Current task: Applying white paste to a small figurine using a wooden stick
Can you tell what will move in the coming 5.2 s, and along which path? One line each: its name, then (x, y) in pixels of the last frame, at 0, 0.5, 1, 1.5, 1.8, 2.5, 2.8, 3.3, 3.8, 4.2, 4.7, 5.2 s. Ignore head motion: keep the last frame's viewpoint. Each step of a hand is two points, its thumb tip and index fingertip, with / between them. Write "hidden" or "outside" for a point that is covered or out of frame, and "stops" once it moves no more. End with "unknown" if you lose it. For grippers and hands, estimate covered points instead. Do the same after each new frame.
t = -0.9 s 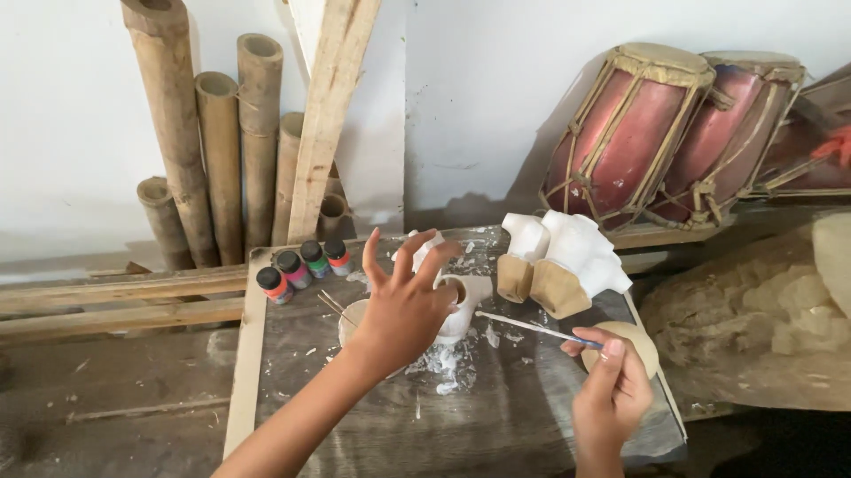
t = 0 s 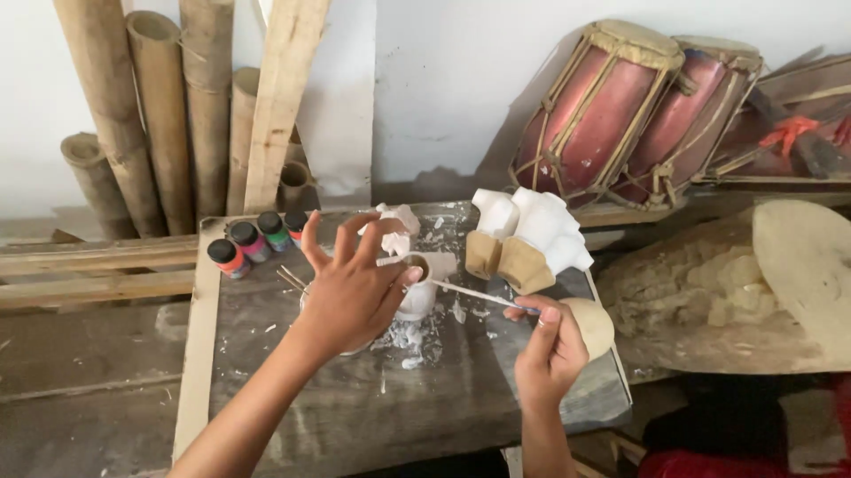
white hollow torso figurine: (419, 285) (415, 287) (414, 287) (414, 292) (415, 293) (417, 289) (418, 294) (413, 297) (403, 271) (371, 246) (358, 247) (357, 248)
thin paste-coated stick with blue handle: (481, 296) (467, 301) (467, 306) (476, 305) (467, 312) (495, 311) (498, 314) (513, 320) (521, 319) (513, 316) (494, 316) (493, 311)
left hand: (414, 272)/(401, 283) (411, 269)/(394, 284) (411, 270)/(392, 290) (415, 257)/(408, 287) (428, 249)/(413, 279) (438, 259)/(397, 269) (451, 268)/(412, 278) (463, 267)/(414, 286) (441, 231)/(410, 228) (403, 202)/(377, 221) (385, 208)/(368, 223) (382, 202)/(361, 226)
right hand: (554, 310)/(521, 305) (534, 317)/(505, 311) (534, 325)/(504, 318) (540, 325)/(512, 319) (531, 331)/(504, 325) (564, 330)/(534, 324) (566, 332)/(534, 326) (586, 343)/(552, 333) (593, 342)/(559, 332) (586, 336)/(552, 329) (561, 329)/(529, 324) (562, 325)/(530, 320)

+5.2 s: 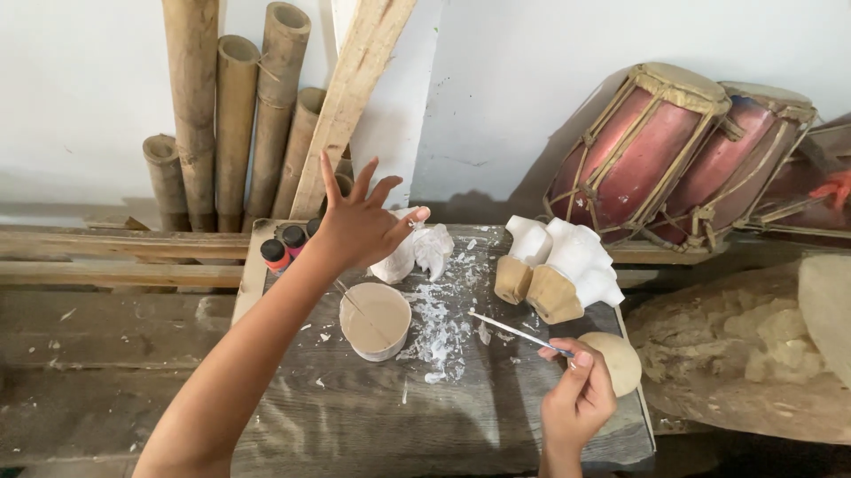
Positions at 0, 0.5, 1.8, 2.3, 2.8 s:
thin paste-coated stick with blue handle: (520, 333) (521, 335) (525, 331) (523, 332) (501, 344)
left hand: (424, 218)/(400, 239) (432, 220)/(388, 245) (426, 216)/(389, 238) (425, 212)/(398, 244) (417, 209)/(376, 249)
right hand: (588, 354)/(556, 346) (591, 356)/(558, 346) (596, 352)/(563, 342) (594, 354)/(561, 344) (575, 370)/(543, 359)

